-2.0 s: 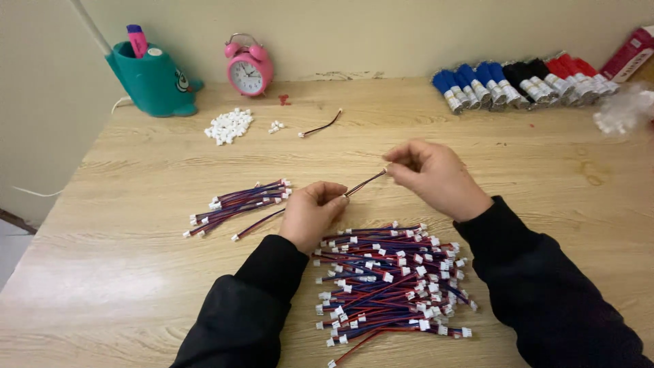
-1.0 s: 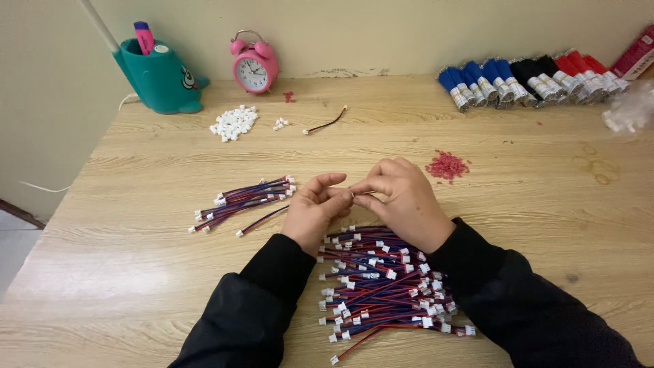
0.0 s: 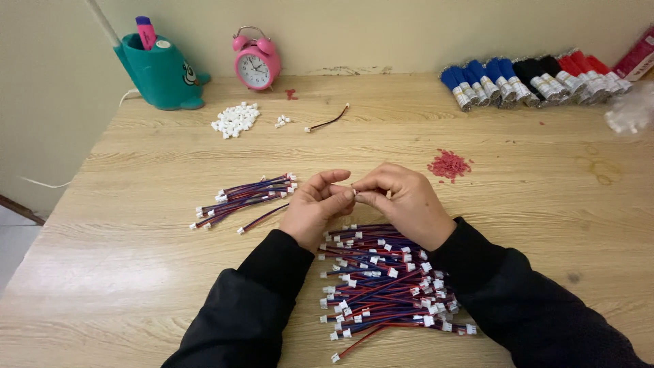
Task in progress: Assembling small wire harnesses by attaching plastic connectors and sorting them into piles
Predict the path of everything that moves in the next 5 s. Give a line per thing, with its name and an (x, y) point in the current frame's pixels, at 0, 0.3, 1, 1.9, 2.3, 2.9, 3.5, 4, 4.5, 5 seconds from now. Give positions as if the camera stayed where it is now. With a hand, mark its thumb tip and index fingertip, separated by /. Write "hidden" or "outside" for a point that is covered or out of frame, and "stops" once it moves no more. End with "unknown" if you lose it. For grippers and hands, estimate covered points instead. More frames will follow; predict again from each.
red and blue wire with white connectors: (358, 191) (358, 191) (358, 193) (358, 200) (358, 195) (349, 191) (279, 207) hidden hidden hidden
red and blue wire with white connectors: hidden hidden hidden hidden hidden hidden (373, 215) (367, 198) (352, 199) (365, 185)
left hand: (353, 194)/(346, 174) (353, 195)/(348, 173) (354, 196)/(348, 172) (356, 206)/(350, 176) (353, 200)/(345, 166) (344, 200)/(345, 172) (290, 223)/(279, 195) (355, 193)/(351, 177) (329, 180)/(331, 187) (344, 189)/(345, 184)
right hand: (354, 193)/(352, 189) (355, 193)/(353, 191) (355, 195)/(354, 196) (358, 203)/(356, 200) (364, 199)/(355, 195) (354, 196)/(348, 192) (376, 215)/(386, 216) (378, 202)/(375, 196) (446, 176)/(445, 174) (435, 177)/(442, 179)

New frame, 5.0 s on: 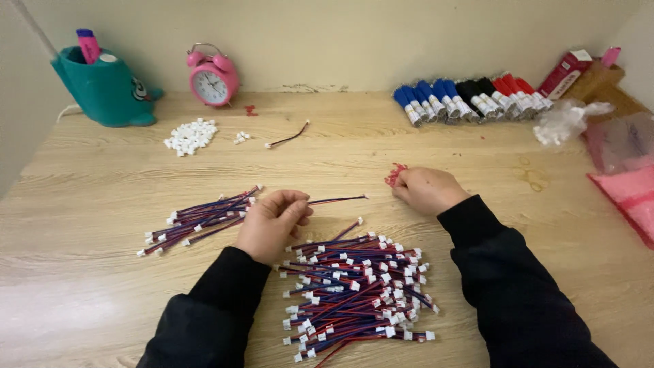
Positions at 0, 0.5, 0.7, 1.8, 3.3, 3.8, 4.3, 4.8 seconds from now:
red and blue wire with white connectors: (327, 200) (323, 200) (321, 201) (325, 208) (231, 225) hidden hidden hidden
red and blue wire with white connectors: hidden hidden hidden hidden hidden (338, 223) (354, 195) (336, 203)
left hand: (306, 205)/(307, 200) (304, 200)/(306, 195) (305, 201)/(306, 195) (315, 210)/(308, 192) (202, 199)/(207, 186) (295, 223)/(296, 203) (318, 237)/(312, 222) (309, 212)/(308, 205)
right hand: (394, 190)/(400, 191) (347, 193)/(341, 183) (340, 209)/(334, 192) (322, 214)/(323, 207) (341, 234)/(342, 231) (345, 221)/(353, 222) (371, 188)/(371, 191) (366, 191)/(361, 194)

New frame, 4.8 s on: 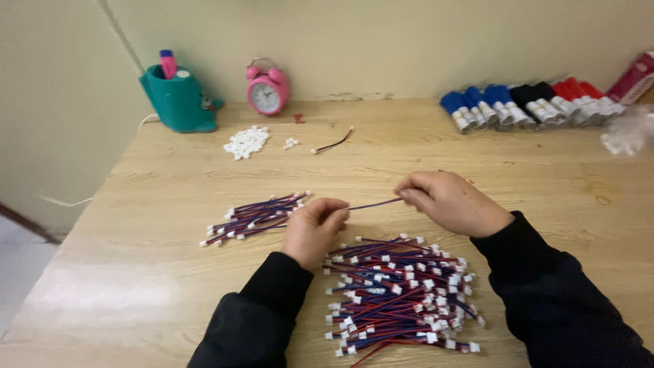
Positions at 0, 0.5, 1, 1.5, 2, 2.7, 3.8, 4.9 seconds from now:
left hand: (348, 212)/(348, 206) (341, 209)/(338, 204) (336, 208)/(337, 203) (335, 208)/(338, 204) (333, 209)/(336, 203) (337, 209)/(337, 202) (357, 206)/(353, 194) (359, 206)/(352, 190)
right hand: (404, 193)/(399, 196) (440, 198)/(434, 196) (432, 194)/(431, 192) (432, 189)/(427, 187) (422, 197)/(420, 194) (415, 183)/(421, 187) (373, 213)/(374, 196) (368, 209)/(364, 202)

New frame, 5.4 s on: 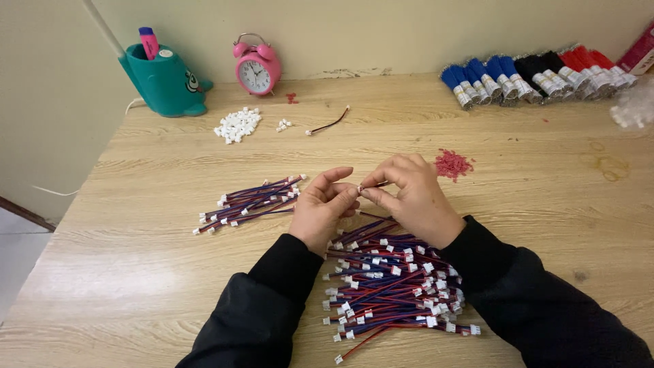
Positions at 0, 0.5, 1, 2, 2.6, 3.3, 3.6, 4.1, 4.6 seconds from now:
red and blue wire with white connectors: (382, 218) (382, 218) (376, 213) (366, 205) (365, 189) (395, 202) (369, 177) (360, 186) (358, 191)
left hand: (356, 191)/(350, 170) (354, 192)/(346, 167) (361, 196)/(356, 171) (359, 205)/(357, 190) (347, 192)/(348, 186) (368, 209)/(378, 201) (349, 193)/(350, 182) (350, 190)/(348, 181) (356, 195)/(349, 180)
right hand: (364, 192)/(365, 186) (366, 192)/(362, 190) (369, 200)/(365, 193) (367, 208)/(379, 205) (438, 180)/(433, 179) (434, 183)/(442, 183) (430, 173)/(441, 172) (378, 191)/(369, 181) (360, 195)/(356, 191)

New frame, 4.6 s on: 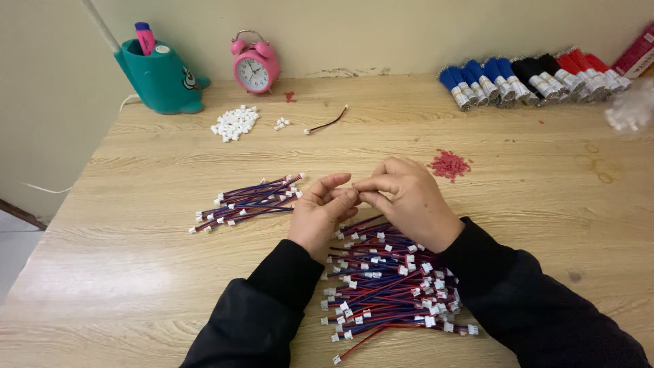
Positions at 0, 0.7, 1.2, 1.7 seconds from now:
red and blue wire with white connectors: (357, 190) (359, 193) (361, 196) (302, 168)
left hand: (354, 194)/(347, 179) (351, 195)/(344, 179) (353, 196)/(346, 175) (283, 168)/(286, 155)
right hand: (358, 193)/(355, 189) (357, 195)/(355, 195) (365, 197)/(362, 192) (365, 203)/(374, 195)

